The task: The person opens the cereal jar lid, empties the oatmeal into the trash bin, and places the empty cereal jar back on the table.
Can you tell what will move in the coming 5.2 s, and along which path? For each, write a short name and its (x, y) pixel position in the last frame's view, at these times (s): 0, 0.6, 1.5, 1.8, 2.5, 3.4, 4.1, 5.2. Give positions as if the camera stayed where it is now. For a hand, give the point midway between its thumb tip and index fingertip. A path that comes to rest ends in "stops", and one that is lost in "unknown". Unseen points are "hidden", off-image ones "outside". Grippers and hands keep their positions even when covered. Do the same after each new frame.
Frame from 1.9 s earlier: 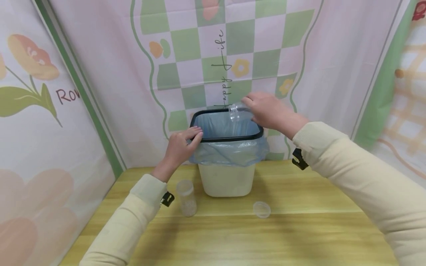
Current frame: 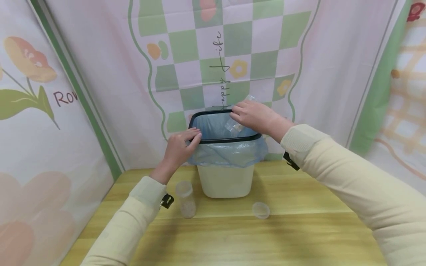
wide clear plastic jar: (241, 115) (241, 113) (238, 109) (236, 109) (232, 108) (229, 105) (232, 98) (230, 99)
right hand: (248, 116) (245, 114) (240, 115) (239, 116) (237, 117) (235, 113) stops

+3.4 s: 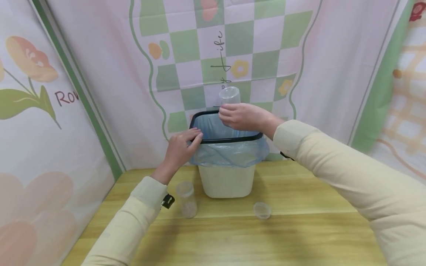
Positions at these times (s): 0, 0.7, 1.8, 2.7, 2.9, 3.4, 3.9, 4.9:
wide clear plastic jar: (230, 105) (233, 98) (231, 99) (230, 102) (232, 97) (232, 104) (235, 104) (246, 106)
right hand: (236, 113) (237, 109) (236, 110) (234, 112) (234, 108) (236, 115) (238, 112) (253, 103)

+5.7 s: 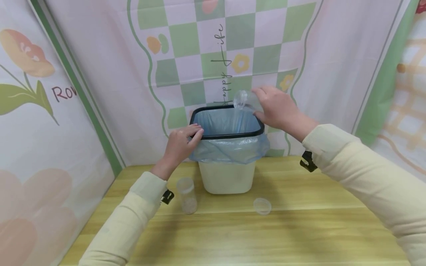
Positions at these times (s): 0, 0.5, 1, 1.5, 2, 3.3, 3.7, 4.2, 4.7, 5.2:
wide clear plastic jar: (252, 101) (258, 101) (268, 104) (279, 107) (287, 120) (286, 167) (282, 176) (278, 181) stops
right hand: (263, 101) (270, 102) (278, 105) (288, 113) (295, 124) (293, 165) (290, 175) (286, 180) stops

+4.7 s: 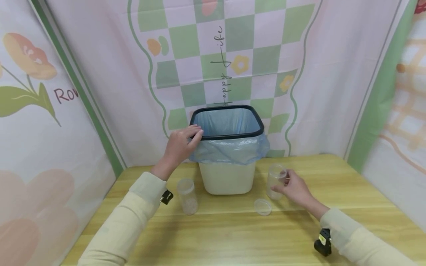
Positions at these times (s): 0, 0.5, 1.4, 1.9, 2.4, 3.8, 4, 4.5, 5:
slim lidded clear jar of oatmeal: (188, 197) (188, 197) (188, 197) (188, 197) (188, 197) (188, 196) (188, 196) (191, 199) (201, 209)
left hand: (211, 132) (211, 130) (201, 132) (189, 141) (184, 159) (198, 194) (198, 195) (202, 197) (213, 207)
right hand: (284, 181) (285, 180) (293, 177) (296, 179) (286, 186) (249, 202) (245, 204) (236, 207) (230, 206)

